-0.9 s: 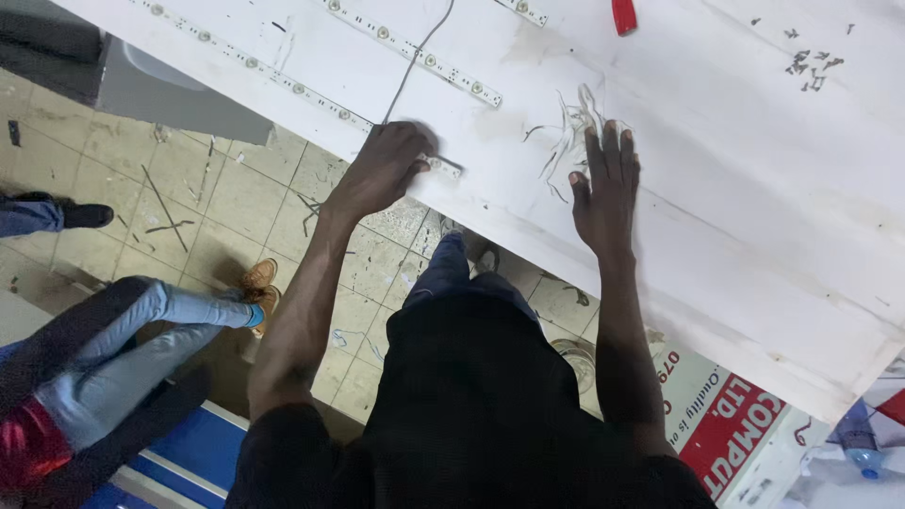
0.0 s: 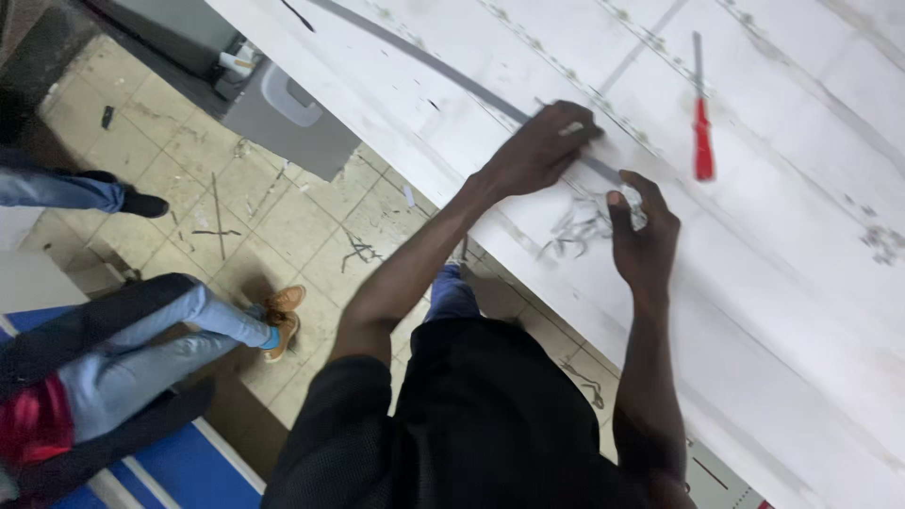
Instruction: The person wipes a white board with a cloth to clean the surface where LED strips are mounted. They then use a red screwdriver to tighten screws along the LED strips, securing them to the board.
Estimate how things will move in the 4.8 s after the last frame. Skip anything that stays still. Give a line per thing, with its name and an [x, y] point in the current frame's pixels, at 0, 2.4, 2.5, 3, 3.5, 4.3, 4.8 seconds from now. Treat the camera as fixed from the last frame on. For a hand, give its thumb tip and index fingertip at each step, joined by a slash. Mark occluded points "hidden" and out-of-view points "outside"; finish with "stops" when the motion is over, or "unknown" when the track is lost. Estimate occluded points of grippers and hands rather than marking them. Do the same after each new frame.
frayed white cloth: [587, 222] [695, 193] [695, 190] [678, 19] [726, 124] [693, 83] [690, 100]
red screwdriver: [701, 120] [701, 120] [701, 120] [701, 120] [723, 111] [861, 93] [861, 93]
right hand: [613, 199]/[625, 178] [741, 201]/[723, 187] [736, 196]/[718, 184] [653, 46]/[664, 13] [714, 137]/[733, 130] [665, 128]/[665, 98] [679, 120]/[666, 111]

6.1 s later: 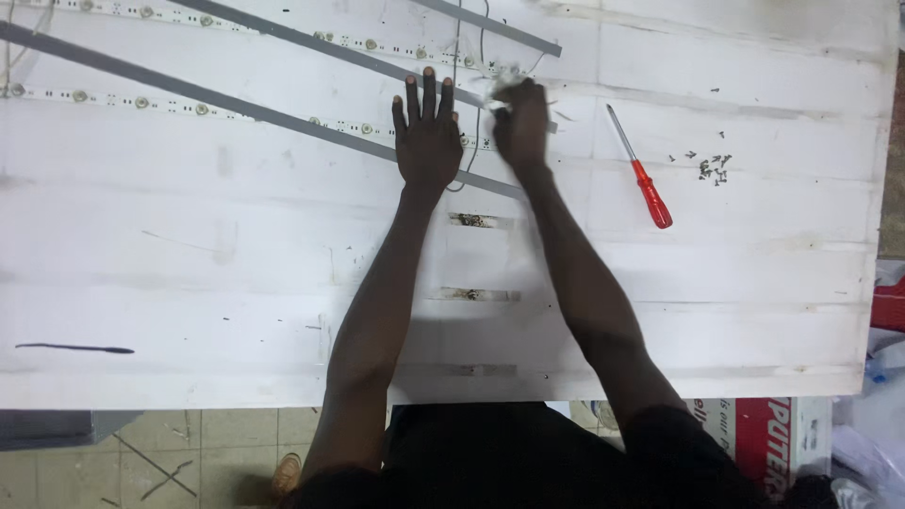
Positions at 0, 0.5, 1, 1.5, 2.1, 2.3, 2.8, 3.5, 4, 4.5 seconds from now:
frayed white cloth: [506, 88] [592, 129] [534, 52] [530, 21] [570, 26] [641, 46] [575, 220] [564, 278] [445, 351] [534, 351]
grey-backed LED strip: [488, 24] [488, 24] outside outside outside outside [570, 65] hidden hidden hidden
grey-backed LED strip: [332, 49] [318, 54] [295, 37] [295, 37] [295, 37] [295, 37] [295, 37] hidden hidden hidden
left hand: [458, 107]/[452, 59] [452, 115]/[446, 68] [480, 22]/outside [469, 31]/outside [476, 23]/outside [480, 24]/outside [402, 213]/[393, 189] [315, 420]/[298, 411] [388, 385]/[397, 384] [382, 381]/[393, 381]
right hand: [491, 107]/[486, 90] [582, 141]/[574, 128] [527, 49]/[524, 25] [527, 40]/[517, 26] [562, 51]/[551, 38] [633, 55]/[625, 49] [575, 222]/[581, 214] [554, 312]/[563, 275] [443, 375]/[434, 353] [522, 368]/[515, 356]

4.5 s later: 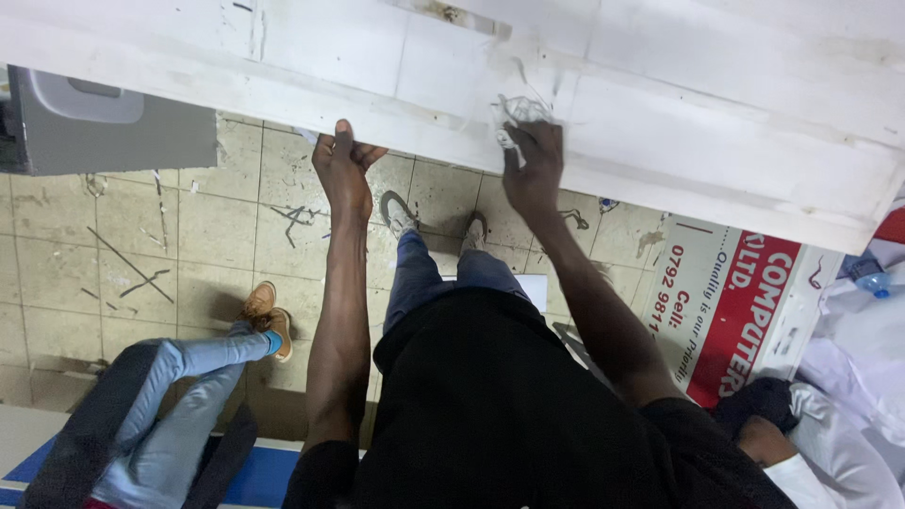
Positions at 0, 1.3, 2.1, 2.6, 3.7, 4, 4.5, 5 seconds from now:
frayed white cloth: [520, 122] [405, 207] [515, 86] [84, 180] outside outside outside outside
left hand: [338, 122]/[352, 133] [336, 121]/[353, 143] [191, 123]/[224, 105] [35, 133]/[80, 105] outside outside outside outside
right hand: [502, 143]/[497, 126] [411, 192]/[392, 179] [466, 143]/[498, 96] [114, 181]/[80, 169] outside outside outside outside

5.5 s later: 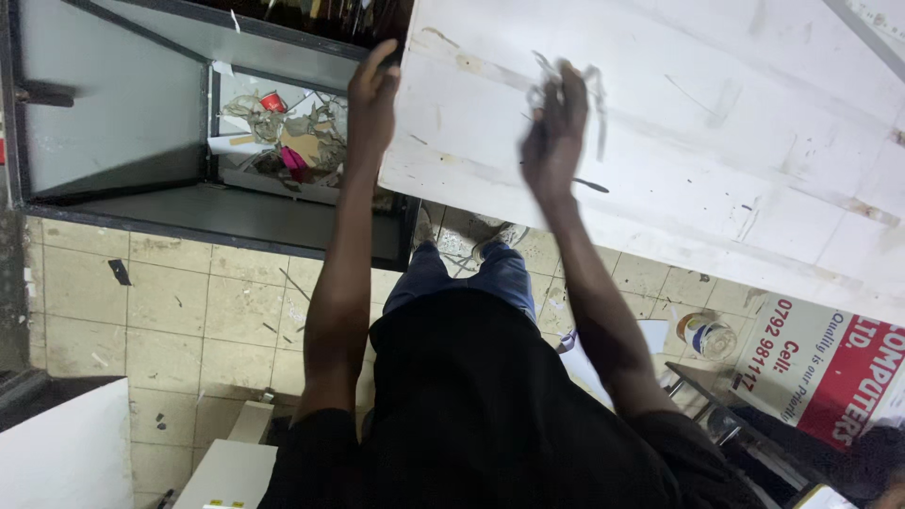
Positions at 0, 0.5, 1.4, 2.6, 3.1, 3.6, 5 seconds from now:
frayed white cloth: [563, 91] [586, 34] [474, 93] outside outside outside [422, 30]
left hand: [402, 63]/[399, 33] [414, 46]/[413, 18] [330, 45]/[391, 23] outside outside [424, 45]/[432, 25] [358, 82]/[402, 86]
right hand: [550, 100]/[556, 63] [552, 68]/[567, 24] [439, 166]/[456, 96] outside outside outside [365, 101]/[369, 16]

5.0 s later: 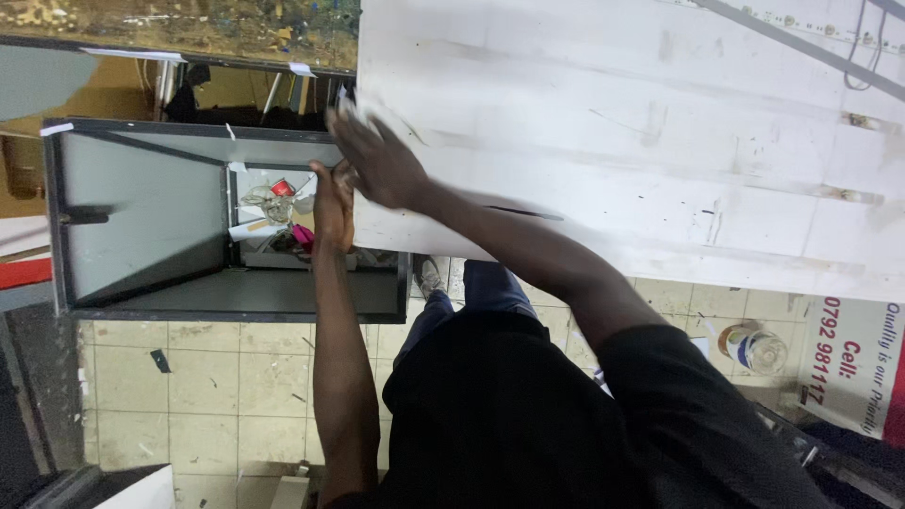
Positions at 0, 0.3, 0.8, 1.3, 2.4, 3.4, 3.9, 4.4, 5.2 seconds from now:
frayed white cloth: [359, 116] [437, 24] [652, 120] [645, 195] outside outside [899, 161] [888, 170] [879, 170]
left hand: [310, 167]/[355, 162] [352, 186]/[364, 195] [348, 191]/[349, 218] [355, 232]/[365, 233] [790, 209]/[781, 212] [747, 285]/[678, 275] [746, 285]/[693, 263] [731, 273]/[702, 255] [736, 272]/[727, 248]
right hand: [322, 180]/[312, 114] [410, 27]/outside [627, 131]/[660, 94] [636, 223]/[637, 175] outside [869, 229]/[883, 171] [848, 215]/[864, 159] outside [865, 232]/[836, 175]

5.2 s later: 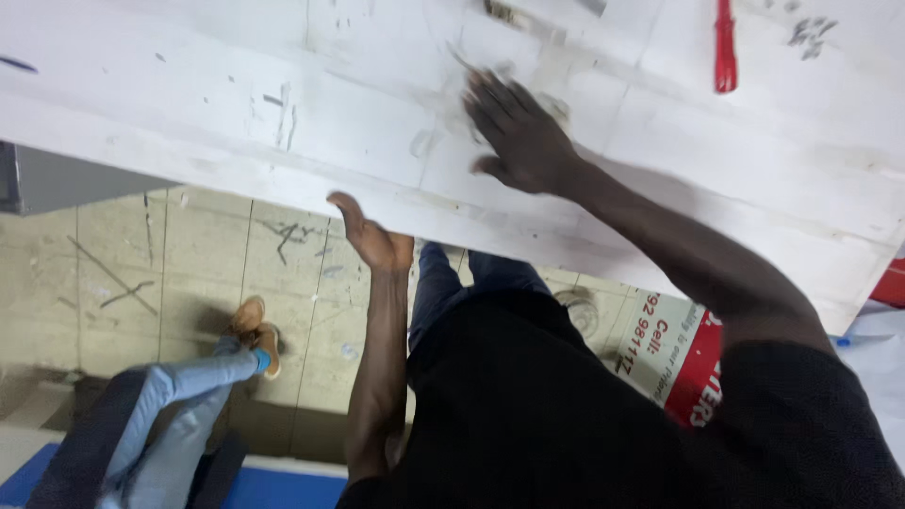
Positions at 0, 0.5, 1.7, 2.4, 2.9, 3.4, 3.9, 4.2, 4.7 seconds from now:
frayed white cloth: [502, 102] [337, 66] hidden [338, 54] [473, 132] [543, 70] outside [493, 6] outside
left hand: [337, 207]/[354, 179] [330, 204]/[355, 166] [251, 253]/[272, 193] [328, 245]/[323, 210] [339, 259]/[356, 233] outside outside outside outside
right hand: [473, 179]/[466, 103] [343, 109]/[345, 77] unknown

